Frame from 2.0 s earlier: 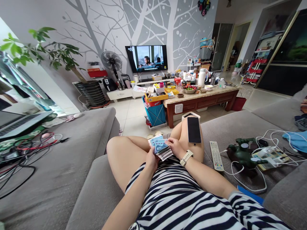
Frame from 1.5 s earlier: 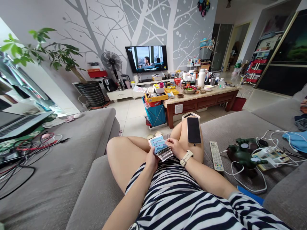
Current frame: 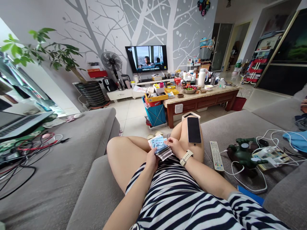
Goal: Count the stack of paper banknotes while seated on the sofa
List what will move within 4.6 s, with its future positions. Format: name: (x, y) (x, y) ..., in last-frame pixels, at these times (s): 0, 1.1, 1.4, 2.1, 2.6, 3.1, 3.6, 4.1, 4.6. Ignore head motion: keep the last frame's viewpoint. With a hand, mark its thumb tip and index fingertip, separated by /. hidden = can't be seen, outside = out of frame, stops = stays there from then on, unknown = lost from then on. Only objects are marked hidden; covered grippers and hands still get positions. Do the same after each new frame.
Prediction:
right hand: (165, 142)/(168, 143) (166, 142)/(166, 144) (166, 141)/(166, 144) (167, 139)/(166, 145) (164, 144)/(167, 142) (165, 142)/(168, 145) (165, 141)/(167, 145) (205, 132)/(203, 136) (199, 130)/(198, 134)

